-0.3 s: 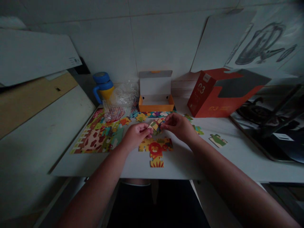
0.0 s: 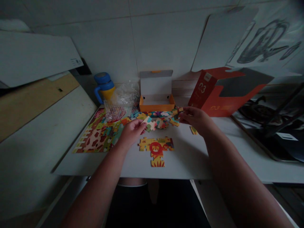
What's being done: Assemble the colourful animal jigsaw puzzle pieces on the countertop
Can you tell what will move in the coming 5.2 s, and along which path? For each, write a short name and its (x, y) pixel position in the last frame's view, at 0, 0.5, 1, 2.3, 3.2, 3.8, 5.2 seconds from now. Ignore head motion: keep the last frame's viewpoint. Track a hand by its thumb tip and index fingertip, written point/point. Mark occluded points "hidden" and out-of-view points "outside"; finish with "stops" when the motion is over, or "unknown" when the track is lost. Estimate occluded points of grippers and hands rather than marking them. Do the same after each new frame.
orange and dark blue puzzle piece: (177, 113) (176, 120) (187, 136) stops
teal and cream puzzle piece: (146, 121) (147, 126) (150, 131) (145, 125) (142, 121) (151, 130) (136, 118)
cream, teal and red puzzle piece: (161, 124) (161, 124) (161, 124) (160, 123) (165, 115) (156, 129) (141, 117)
left hand: (148, 123)/(146, 126) (145, 123)/(145, 125) (148, 127)/(147, 130) (141, 124)/(141, 128) (137, 119)/(136, 123) (150, 126)/(150, 129) (136, 115)/(135, 120)
right hand: (177, 114)/(179, 112) (180, 120)/(179, 116) (184, 129)/(185, 130) (161, 130)/(161, 119) (165, 122)/(169, 114) (158, 136)/(157, 124) (163, 129)/(164, 120)

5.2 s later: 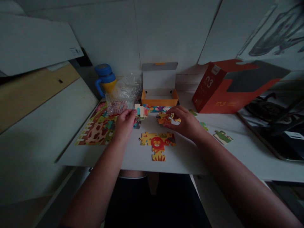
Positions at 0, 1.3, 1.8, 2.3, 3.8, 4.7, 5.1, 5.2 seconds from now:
teal and cream puzzle piece: (138, 112) (93, 131) hidden hidden hidden hidden hidden hidden
cream, teal and red puzzle piece: (142, 111) (108, 134) stops
orange striped puzzle piece: (168, 117) hidden hidden (246, 157) stops
small stack of yellow and red puzzle pieces: hidden (163, 119) (163, 119) (163, 119) (163, 119) (170, 116) (160, 124) (154, 139)
left hand: (138, 109)/(136, 114) (93, 135)/(91, 137) (90, 134)/(91, 132) (99, 129)/(98, 127) (105, 117)/(101, 116) (111, 116)/(110, 117) (117, 120)/(119, 120) (126, 132)/(134, 130)

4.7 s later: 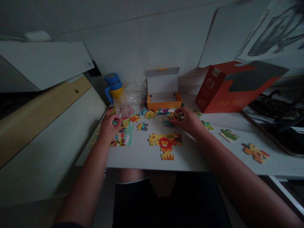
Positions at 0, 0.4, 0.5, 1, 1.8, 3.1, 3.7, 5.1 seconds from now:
small stack of yellow and red puzzle pieces: (175, 117) (167, 124) (163, 139) (171, 150) (209, 150) (209, 147) stops
green and brown patterned puzzle piece: hidden hidden (155, 139) (139, 159) (110, 155) stops
yellow patterned puzzle piece: hidden hidden hidden hidden (123, 126) (120, 129) (130, 131) (149, 140)
left hand: (121, 119)/(119, 121) (128, 123)/(129, 123) (138, 133)/(143, 131) (136, 153)/(137, 151) (110, 152)/(108, 149) (121, 134)/(119, 133) (132, 137)/(130, 132) (144, 145)/(148, 143)
right hand: (171, 121)/(176, 113) (165, 131)/(170, 120) (158, 146)/(161, 133) (171, 157)/(176, 144) (206, 154)/(207, 143) (207, 151)/(206, 143) stops

